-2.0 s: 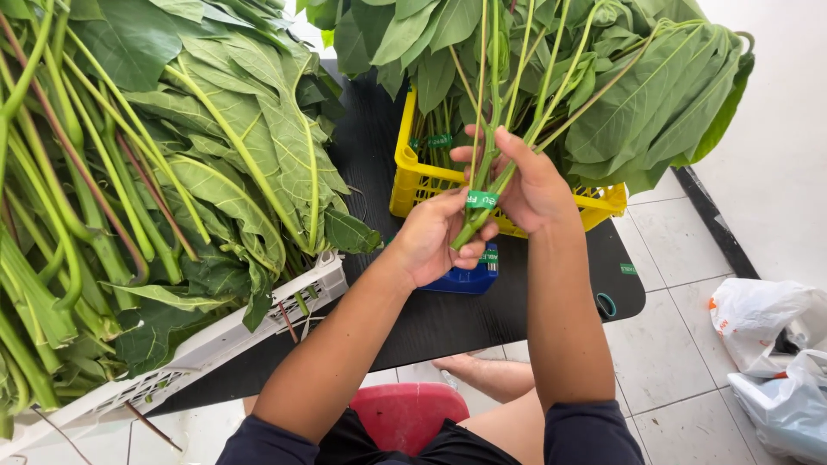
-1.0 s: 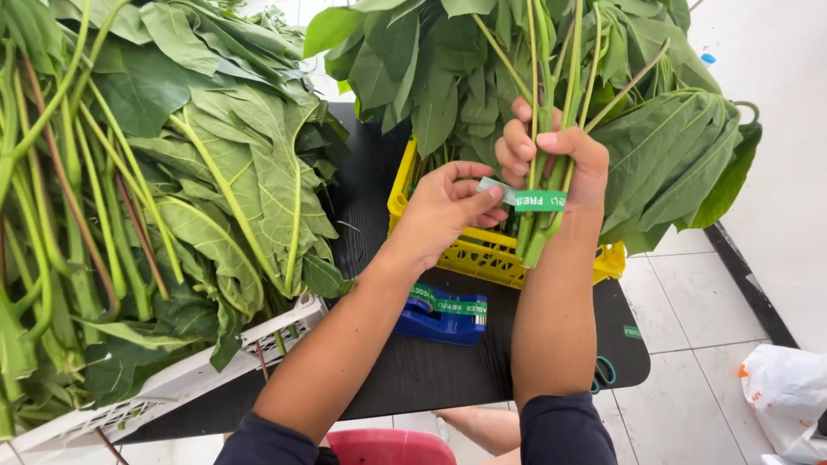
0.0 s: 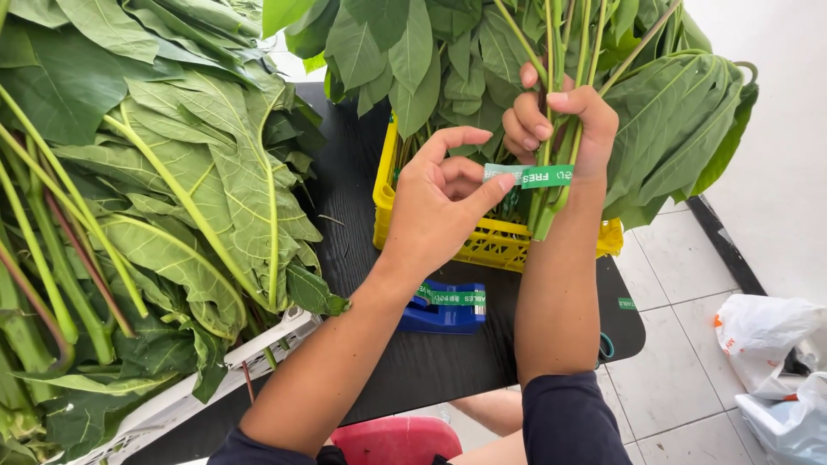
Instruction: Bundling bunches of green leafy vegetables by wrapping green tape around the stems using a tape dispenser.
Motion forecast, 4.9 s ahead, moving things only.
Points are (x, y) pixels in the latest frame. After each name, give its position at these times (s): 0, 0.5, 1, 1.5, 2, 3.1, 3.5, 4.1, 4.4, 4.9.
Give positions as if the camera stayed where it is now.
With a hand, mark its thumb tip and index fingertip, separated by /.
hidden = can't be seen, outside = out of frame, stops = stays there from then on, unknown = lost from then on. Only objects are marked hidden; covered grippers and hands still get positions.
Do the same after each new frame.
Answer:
bunch of green leafy stems: (566, 62) (553, 71) (562, 69) (567, 67) (572, 62) (536, 76) (559, 73) (561, 71) (541, 63) (528, 58)
left hand: (511, 178)/(491, 143) (495, 180)/(505, 167) (487, 182)/(521, 174) (491, 182)/(519, 179) (492, 194)/(530, 177) (482, 186)/(486, 149) (487, 172)/(469, 152) (485, 172)/(480, 158) (470, 159)/(462, 138) (465, 171)/(460, 132)
right hand: (553, 101)/(530, 86) (523, 102)/(514, 86) (541, 102)/(527, 83) (550, 98)/(533, 80) (554, 99)/(535, 82) (503, 112)/(495, 92) (546, 86)/(523, 71) (600, 83)/(522, 58) (564, 62)/(515, 31) (499, 65)/(528, 47)

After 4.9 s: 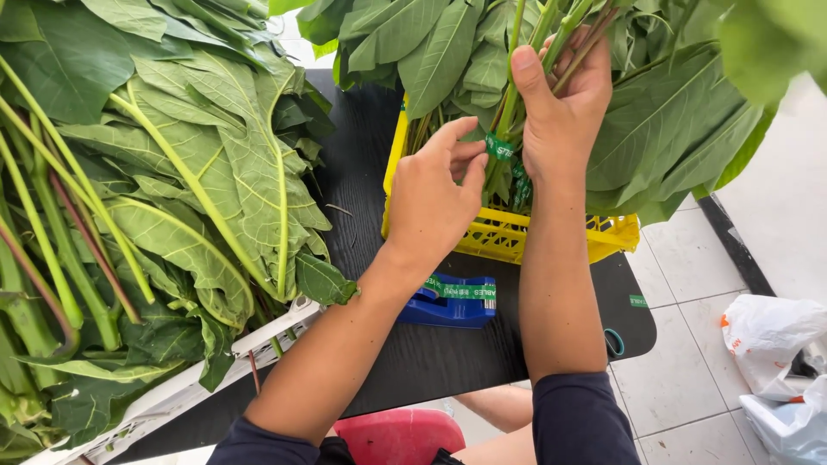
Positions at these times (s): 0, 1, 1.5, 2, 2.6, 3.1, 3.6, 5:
bunch of green leafy stems: (549, 45) (504, 86) (447, 47) (432, 47) (439, 62) stops
left hand: (481, 162)/(477, 122) (450, 162)/(444, 156) (450, 198)/(405, 141) (472, 206)/(402, 160) (470, 213)/(405, 174) (473, 212)/(407, 171) (504, 244)/(463, 189) outside
right hand: (522, 50)/(552, 32) (457, 89)/(484, 77) (428, 95)/(443, 110) (413, 105)/(462, 111) (594, 100)/(730, 30) (599, 47)/outside (542, 217)/(555, 208) outside/(11, 163)

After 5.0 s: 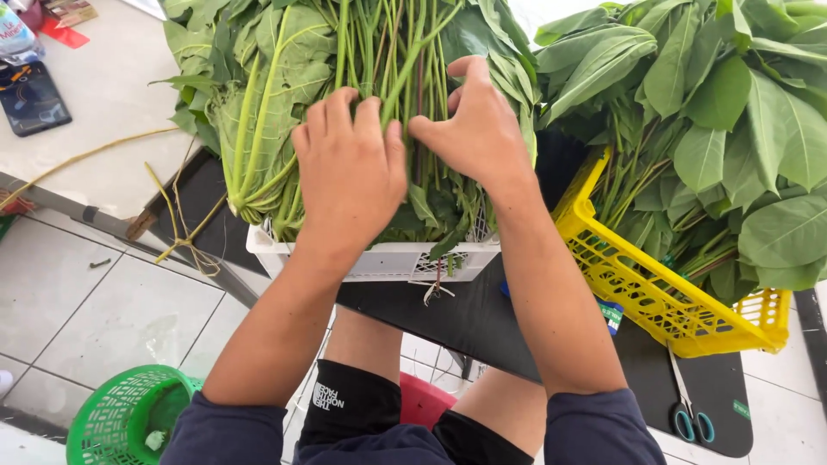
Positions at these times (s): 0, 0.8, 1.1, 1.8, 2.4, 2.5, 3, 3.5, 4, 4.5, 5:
bunch of green leafy stems: (437, 58) (447, 57) (449, 59) (541, 51) outside outside (765, 159) (687, 143) (704, 149) (706, 171) (697, 164)
left hand: (399, 132)/(374, 103) (423, 132)/(400, 84) (423, 170)/(438, 115) (396, 129)/(403, 73) (478, 160)/(460, 120) (507, 166)/(473, 127) (736, 222)/(702, 202) (718, 162)/(702, 207) (729, 180)/(703, 222) (733, 181)/(700, 209) (723, 186)/(691, 207)
right hand: (420, 122)/(449, 76) (438, 102)/(441, 86) (430, 98)/(442, 88) (587, 123)/(569, 129) outside outside (718, 208)/(706, 201) (702, 283)/(695, 251) (742, 284)/(692, 241) (617, 298)/(611, 289) (609, 293)/(614, 306)

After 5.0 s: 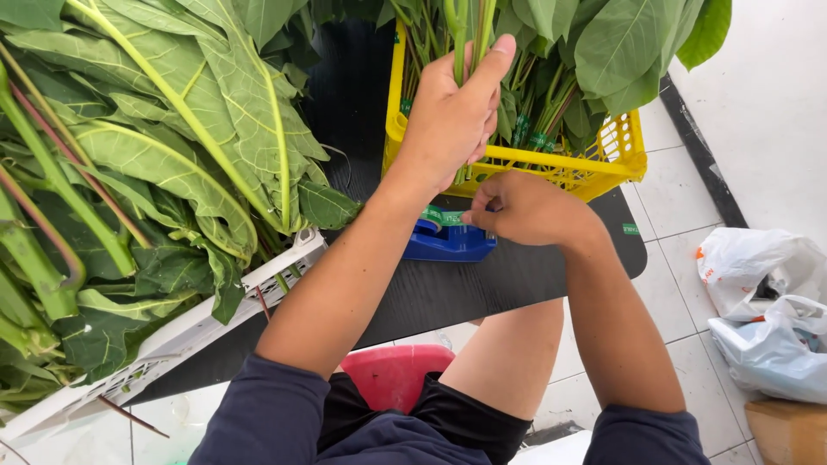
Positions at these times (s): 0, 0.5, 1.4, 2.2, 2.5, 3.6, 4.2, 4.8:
bunch of green leafy stems: (470, 26) (487, 44) (486, 55) (490, 65) (490, 66) (491, 74) (503, 80) (493, 86)
strip of green printed tape: (452, 218) (477, 206) (482, 215) (506, 223) (512, 223) (517, 230) (514, 227) (508, 226)
left hand: (510, 47)/(487, 94) (518, 59)/(480, 101) (522, 64)/(482, 103) (525, 69)/(484, 101) (525, 68)/(484, 102) (530, 72)/(504, 105) (543, 84)/(499, 113) (535, 78)/(538, 62)
right hand: (465, 217)/(479, 226) (494, 212)/(511, 226) (513, 220)/(526, 226) (532, 227)/(565, 248) (537, 226)/(582, 249) (562, 263)/(550, 255) (557, 235)/(540, 248) (610, 236)/(597, 229)

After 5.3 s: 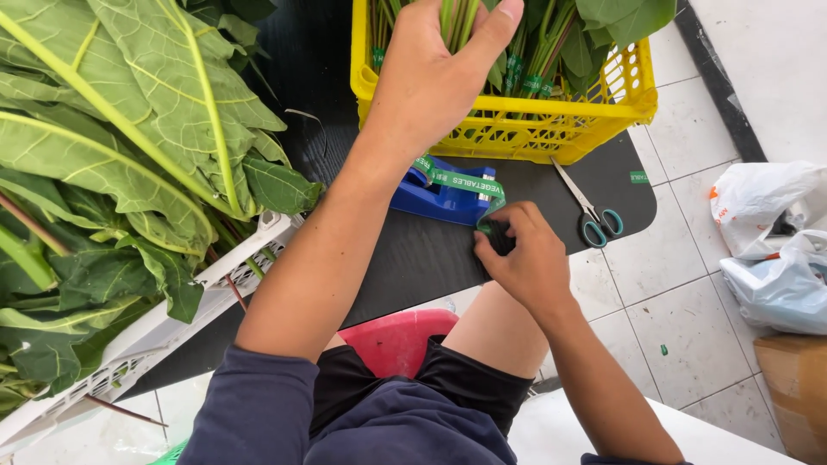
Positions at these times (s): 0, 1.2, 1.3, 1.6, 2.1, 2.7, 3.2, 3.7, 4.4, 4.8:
bunch of green leafy stems: (459, 15) (476, 6) (477, 7) (475, 13) (477, 6) (478, 5) (486, 7) outside outside outside
strip of green printed tape: (491, 191) (515, 195) (511, 196) (508, 193) (496, 186) (512, 179) (509, 186) (520, 183) (513, 195) (573, 198)
left hand: (513, 5)/(484, 32) (523, 18)/(477, 61) (523, 20)/(477, 60) (519, 17)/(475, 57) (523, 17)/(477, 57) (521, 18)/(479, 59) (529, 25)/(487, 62) (520, 27)/(490, 63) (523, 25)/(488, 62) (532, 18)/(503, 62)
right hand: (482, 238)/(493, 226) (556, 222)/(561, 235) (549, 225)/(555, 233) (544, 226)/(555, 213) (549, 228)/(529, 214) (557, 212)/(532, 219) (511, 196)/(511, 203) (533, 188)/(548, 204) (500, 197)/(525, 214) (558, 192)/(580, 210)

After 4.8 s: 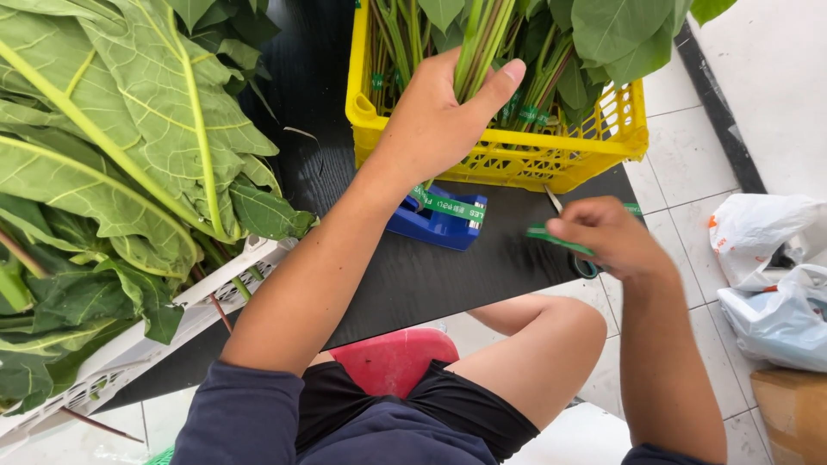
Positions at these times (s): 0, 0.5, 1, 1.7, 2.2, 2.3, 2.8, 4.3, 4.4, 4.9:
bunch of green leafy stems: (487, 32) outside outside (536, 11) outside outside (572, 13) outside outside outside
strip of green printed tape: (556, 239) (481, 182) (488, 147) (520, 196) (551, 216) (552, 216) (564, 217) (547, 148) (554, 134) (538, 117)
left hand: (519, 64)/(492, 102) (493, 48)/(524, 96) (509, 68)/(526, 99) (516, 194)/(561, 152) (557, 226)/(572, 183) (564, 229)/(573, 187) (568, 230)/(541, 204) (539, 154)/(493, 168) (543, 138)/(499, 154) (542, 128)/(491, 142)
right hand: (549, 223)/(570, 242) (505, 201)/(510, 189) (500, 159)/(525, 158) (513, 204)/(540, 171) (534, 227)/(545, 171) (532, 229)/(537, 161) (536, 237)/(489, 119) (570, 6)/outside outside (523, 11)/outside

